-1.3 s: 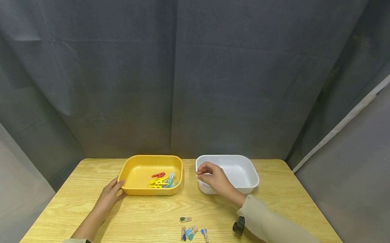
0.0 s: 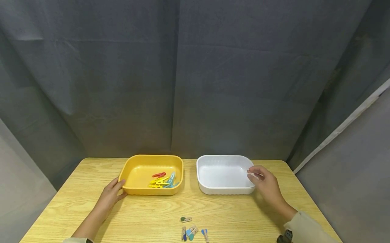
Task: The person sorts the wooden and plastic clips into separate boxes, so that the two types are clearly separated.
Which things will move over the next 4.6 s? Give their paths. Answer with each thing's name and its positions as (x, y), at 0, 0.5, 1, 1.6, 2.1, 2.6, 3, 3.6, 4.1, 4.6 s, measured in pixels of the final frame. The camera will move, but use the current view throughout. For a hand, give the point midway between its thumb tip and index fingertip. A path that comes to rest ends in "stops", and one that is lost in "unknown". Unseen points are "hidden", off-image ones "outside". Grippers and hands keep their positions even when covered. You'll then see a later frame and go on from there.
left hand: (132, 176) (132, 176) (132, 175) (125, 181) (145, 199) (166, 209) (180, 211) (195, 215) stops

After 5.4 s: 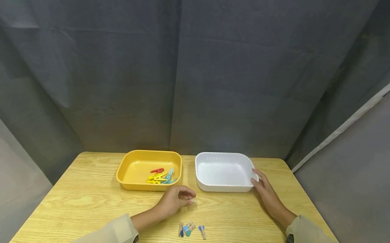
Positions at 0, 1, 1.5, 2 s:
wooden clip with dark green heart: (191, 200) (203, 182) (208, 177) (211, 172)
left hand: (201, 196) (211, 180) (217, 175) (219, 170)

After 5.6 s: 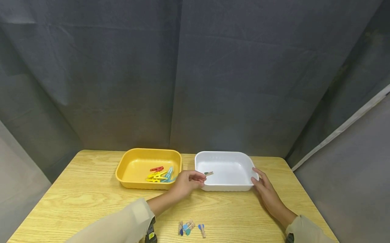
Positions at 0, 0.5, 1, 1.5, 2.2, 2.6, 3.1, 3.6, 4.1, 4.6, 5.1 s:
wooden clip with dark blue heart: (180, 229) (180, 229) (180, 229) (180, 229) (181, 230) (181, 229) (182, 224) (186, 213) (194, 202) (200, 192) (206, 186)
left hand: (211, 179) (206, 186) (201, 198) (194, 214) (192, 226) (192, 225) (192, 220) (196, 209) (203, 199) (209, 189) (214, 183)

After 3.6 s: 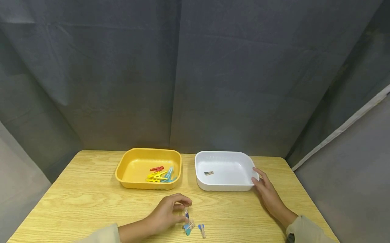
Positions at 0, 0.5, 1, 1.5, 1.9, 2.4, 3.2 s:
wooden clip with dark blue heart: (186, 213) (194, 202) (201, 192) (206, 186) (207, 178) (208, 170) (211, 161)
left hand: (196, 209) (203, 199) (209, 189) (214, 183) (216, 175) (216, 167) (219, 158)

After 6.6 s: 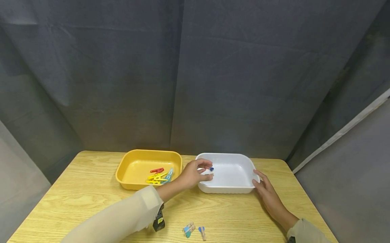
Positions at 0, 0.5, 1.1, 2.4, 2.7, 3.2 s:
left hand: (218, 170) (216, 175) (214, 185) (205, 212) (202, 220) (200, 222)

